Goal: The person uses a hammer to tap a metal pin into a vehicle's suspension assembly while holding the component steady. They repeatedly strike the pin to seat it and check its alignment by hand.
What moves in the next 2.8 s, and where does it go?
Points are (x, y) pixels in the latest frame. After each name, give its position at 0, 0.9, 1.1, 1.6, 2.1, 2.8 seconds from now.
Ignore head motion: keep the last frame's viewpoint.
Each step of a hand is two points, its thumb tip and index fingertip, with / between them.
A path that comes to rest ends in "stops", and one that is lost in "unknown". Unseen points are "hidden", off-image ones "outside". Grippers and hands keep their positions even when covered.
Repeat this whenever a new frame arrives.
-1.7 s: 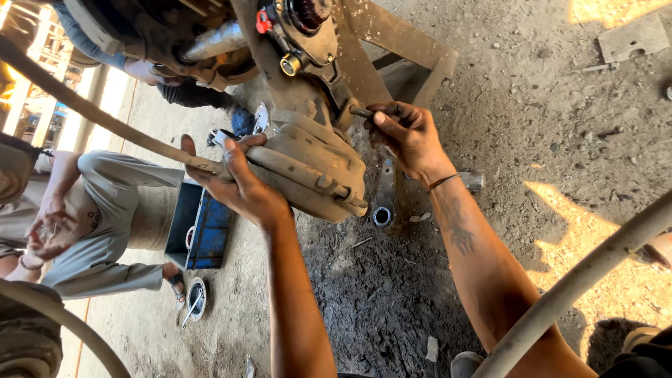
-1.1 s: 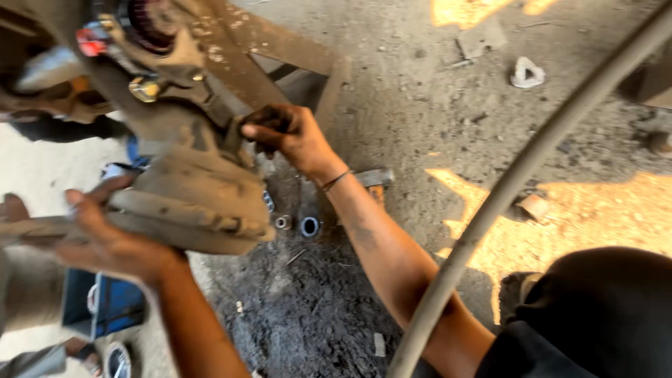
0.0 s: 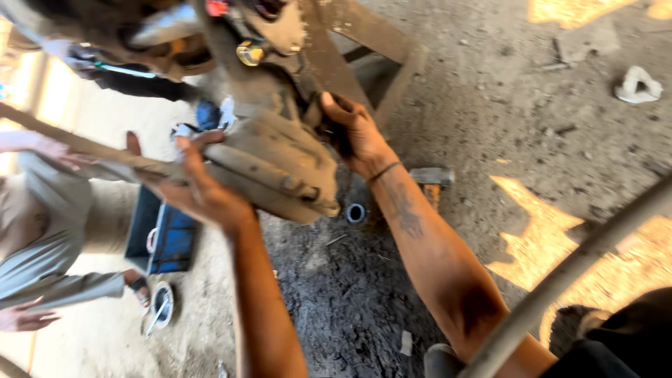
left hand: (177, 146)/(126, 146) (188, 146)/(143, 139) (187, 148)/(145, 142) (190, 151)/(150, 146) (184, 149)/(146, 142) (209, 168)/(117, 170)

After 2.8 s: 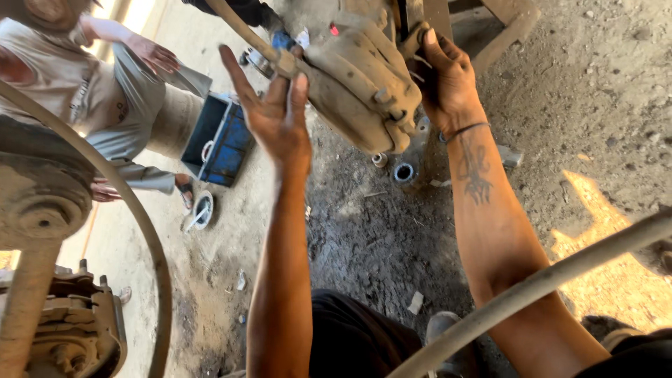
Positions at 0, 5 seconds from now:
right hand: (433, 28)/(415, 26) (498, 140)/(492, 142)

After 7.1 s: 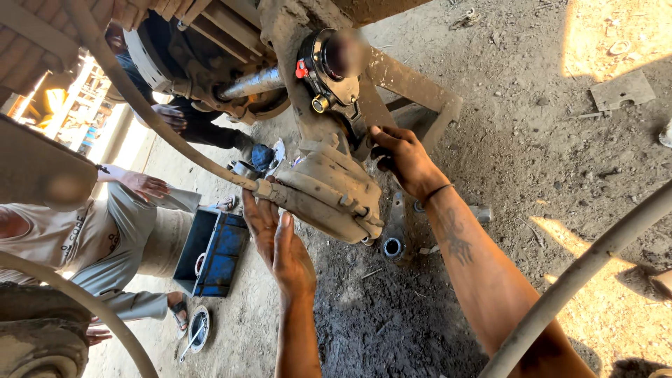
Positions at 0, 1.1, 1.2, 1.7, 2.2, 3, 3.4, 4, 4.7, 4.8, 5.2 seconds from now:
short steel clevis pin: hidden hidden hidden hidden (406, 172) (384, 119) (379, 116) (378, 146) (371, 148) stops
hammer with orange handle: (479, 217) (466, 226) (454, 229) (305, 224) hidden hidden hidden hidden hidden hidden hidden
left hand: (287, 216)/(245, 184) (298, 205)/(245, 172) (300, 205)/(246, 170) (305, 209)/(250, 169) (298, 212)/(251, 173) (304, 212)/(253, 179) stops
right hand: (374, 128)/(369, 140) (451, 246)/(469, 248) (439, 248)/(455, 248) (341, 230)/(344, 220) (407, 178)/(404, 174) (385, 108)/(385, 109) (376, 111)/(377, 107) (383, 134)/(380, 136) (374, 151)/(370, 147) (372, 151)/(369, 148) (368, 156)/(362, 152)

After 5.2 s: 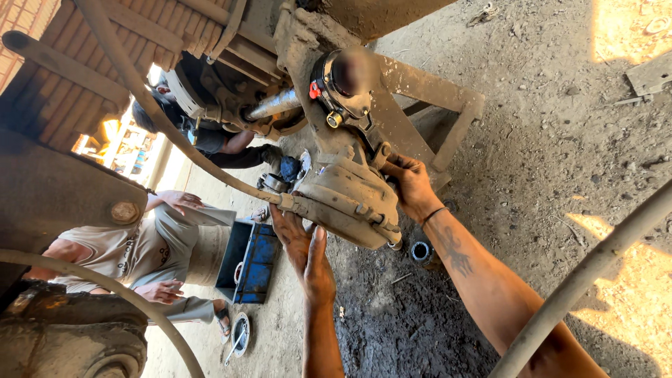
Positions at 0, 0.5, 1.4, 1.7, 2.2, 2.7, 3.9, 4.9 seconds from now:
short steel clevis pin: (387, 161) (387, 160) (392, 150) (393, 151) (388, 155) (397, 152) (363, 201) (294, 233)
left hand: (323, 230)/(271, 200) (323, 230)/(270, 202) (323, 232)/(271, 203) (323, 232)/(270, 203) (322, 234)/(269, 204) (323, 235)/(271, 204) (331, 241)/(328, 219) (288, 247)/(248, 224)
right hand: (385, 165)/(379, 160) (387, 162)/(380, 157) (378, 157)/(375, 151) (389, 156)/(392, 153) (385, 161)/(387, 149) (395, 157)/(399, 146) (370, 191)/(367, 178) (345, 232)/(312, 202)

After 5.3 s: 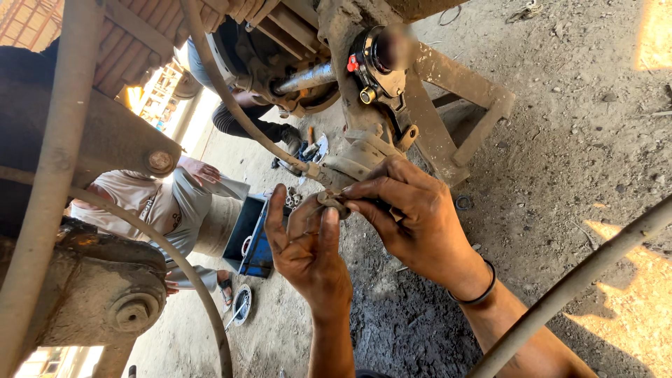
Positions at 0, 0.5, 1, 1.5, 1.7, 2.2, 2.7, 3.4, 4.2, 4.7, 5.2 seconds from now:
short steel clevis pin: (332, 201) (343, 202) (343, 205) (347, 208) (353, 211) (347, 206) (341, 199) (334, 203) (425, 146) (421, 137) (421, 135)
left hand: (330, 216)/(309, 197) (338, 215)/(266, 191) (340, 218)/(254, 201) (344, 224)/(258, 205) (348, 227)/(262, 205) (342, 220)/(258, 199) (334, 213)/(260, 194) (324, 215)/(295, 186) (311, 207)/(288, 188) stops
right hand: (353, 207)/(352, 194) (365, 212)/(363, 195) (361, 214)/(362, 199) (373, 214)/(379, 205) (372, 214)/(386, 208) (370, 212)/(376, 199) (373, 201)/(378, 190) (353, 221)/(352, 193) (434, 156)/(434, 146) (425, 150)/(427, 134) (423, 146)/(426, 135)

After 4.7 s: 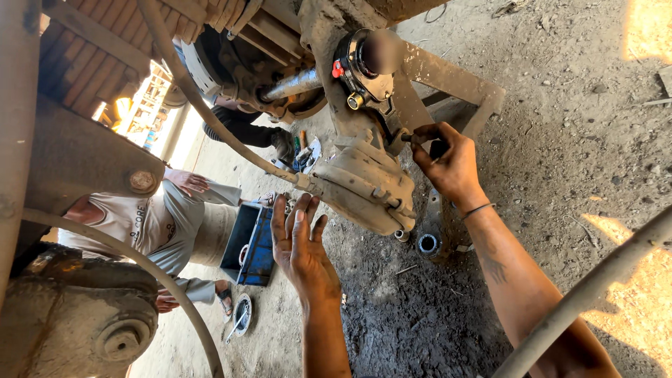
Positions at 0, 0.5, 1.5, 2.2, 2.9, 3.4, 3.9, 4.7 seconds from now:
short steel clevis pin: (412, 138) (411, 135) (409, 135) (421, 149) (411, 141) (411, 138) (410, 139) (406, 143)
left hand: (300, 215)/(281, 196) (301, 213)/(280, 194) (302, 218)/(283, 201) (413, 123)/(413, 103) (414, 125)/(432, 100) (409, 116)/(430, 92) (407, 123)/(424, 103) (410, 124)/(422, 103)
right hand: (417, 150)/(417, 135) (414, 147)/(417, 135) (407, 146)/(406, 131) (417, 155)/(432, 147) (412, 146)/(405, 141) (405, 140)/(396, 138) (403, 139)/(396, 133) (406, 149)/(399, 138)

